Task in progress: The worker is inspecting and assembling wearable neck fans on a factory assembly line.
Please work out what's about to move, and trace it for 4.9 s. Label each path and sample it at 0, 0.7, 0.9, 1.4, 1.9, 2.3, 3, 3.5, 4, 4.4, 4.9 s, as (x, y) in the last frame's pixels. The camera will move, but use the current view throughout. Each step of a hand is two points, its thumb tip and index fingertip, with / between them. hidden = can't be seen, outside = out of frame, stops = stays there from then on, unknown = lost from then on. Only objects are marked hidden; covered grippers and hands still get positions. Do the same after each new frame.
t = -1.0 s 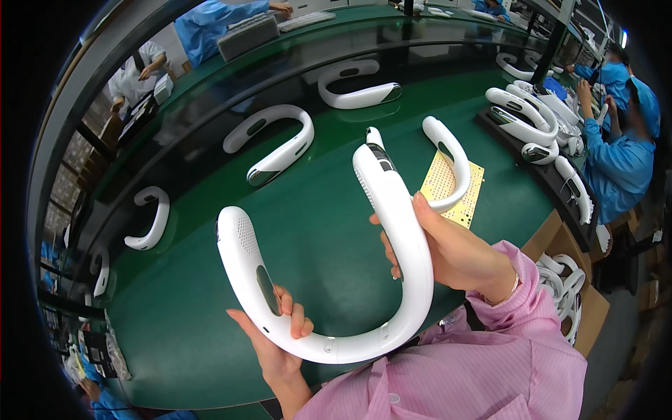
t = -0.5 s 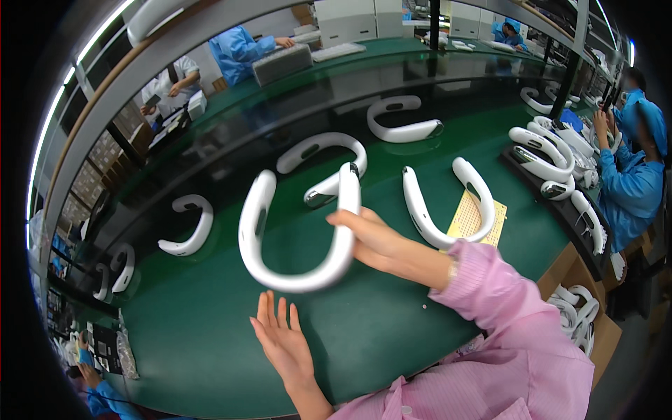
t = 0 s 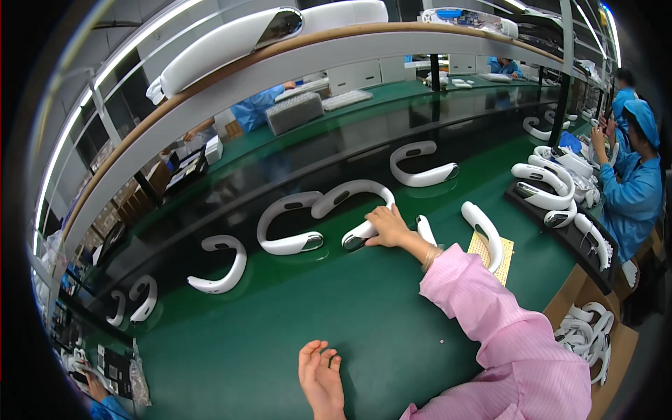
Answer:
white U-shaped neck fan: (376, 191) (383, 300) (396, 267) (402, 292) (407, 288) (423, 295) (431, 285) (385, 332) (388, 329) (422, 308) (425, 320)
left hand: (317, 356)/(316, 342) (375, 366)/(352, 338) (341, 374)/(372, 344) (356, 356)/(388, 341) (384, 337)/(406, 325) (421, 345)/(423, 334) (397, 355)/(398, 330) (365, 340)/(356, 327) (370, 338)/(374, 327) (381, 382)/(364, 356) (388, 400)/(350, 381)
right hand: (366, 240)/(365, 219) (421, 332)/(428, 293) (454, 303)/(437, 272) (468, 304)/(444, 305) (447, 301)/(426, 317) (432, 307)/(416, 326) (450, 297)/(430, 306) (459, 377)/(428, 324) (431, 355)/(415, 310) (464, 311)/(466, 288) (473, 336)/(480, 303)

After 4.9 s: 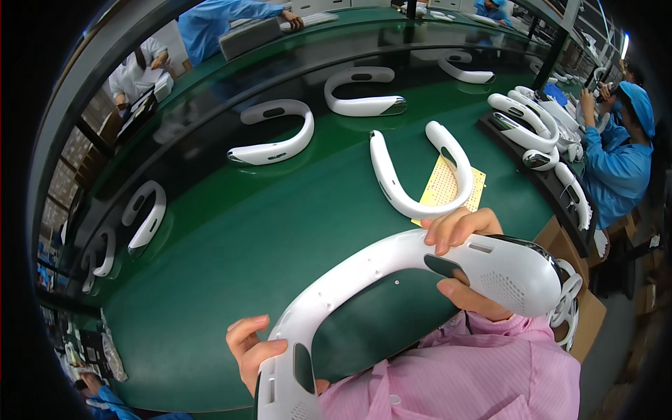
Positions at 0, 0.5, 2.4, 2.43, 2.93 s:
white U-shaped neck fan: (357, 271) (365, 354) (168, 139) stops
white U-shaped neck fan: (307, 126) (307, 126) (349, 107) (353, 108) (402, 234)
left hand: (333, 363)/(280, 342) (226, 313)/(277, 292) (281, 284)/(280, 269) (277, 285)/(275, 268) (338, 347)/(322, 299)
right hand: (440, 285)/(452, 242) (432, 208)/(396, 223) (329, 135)/(327, 124) (323, 136)/(321, 123) (393, 307)/(356, 303)

